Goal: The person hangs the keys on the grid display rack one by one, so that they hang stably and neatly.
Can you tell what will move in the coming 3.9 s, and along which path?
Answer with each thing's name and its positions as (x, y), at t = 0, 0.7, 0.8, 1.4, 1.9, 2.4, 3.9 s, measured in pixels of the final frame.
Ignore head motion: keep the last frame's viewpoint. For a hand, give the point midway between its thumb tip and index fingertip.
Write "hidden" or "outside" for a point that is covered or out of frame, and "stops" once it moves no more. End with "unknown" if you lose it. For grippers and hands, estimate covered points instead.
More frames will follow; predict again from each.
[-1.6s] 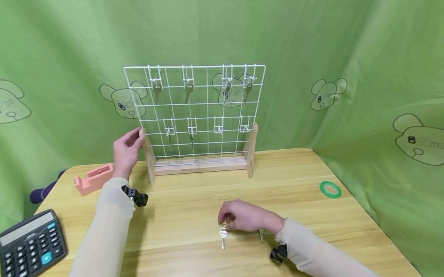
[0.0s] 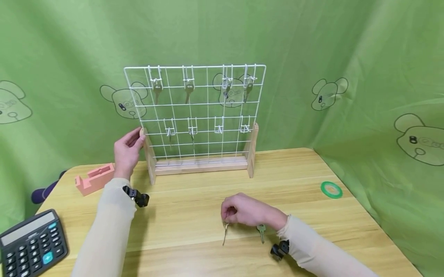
silver key with ring: (225, 232) (226, 211) (226, 208) (226, 190) (225, 179) (224, 169) (222, 143)
right hand: (237, 219) (236, 202) (236, 199) (238, 181) (237, 172) (236, 162) (235, 134)

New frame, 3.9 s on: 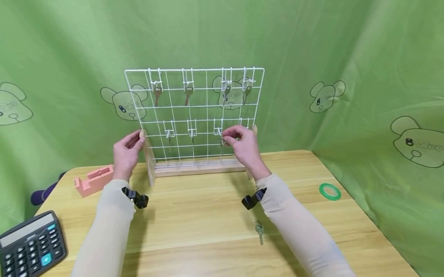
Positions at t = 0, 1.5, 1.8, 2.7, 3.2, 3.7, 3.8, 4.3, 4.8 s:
right hand: (234, 136) (240, 148) (244, 158) (258, 187) (268, 207) (269, 219) (269, 220) (270, 220) (272, 223)

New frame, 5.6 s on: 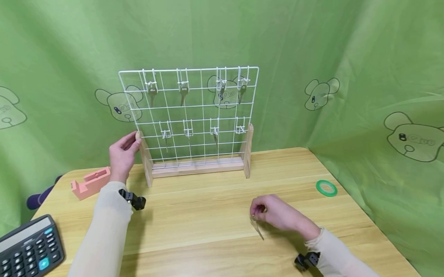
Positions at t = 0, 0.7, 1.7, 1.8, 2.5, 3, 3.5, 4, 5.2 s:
silver key with ring: (256, 226) (253, 203) (248, 189) (248, 186) (248, 171) (247, 162) (246, 151) (247, 140) hidden
right hand: (265, 215) (264, 196) (260, 180) (259, 178) (260, 163) (260, 154) (259, 143) (259, 134) unknown

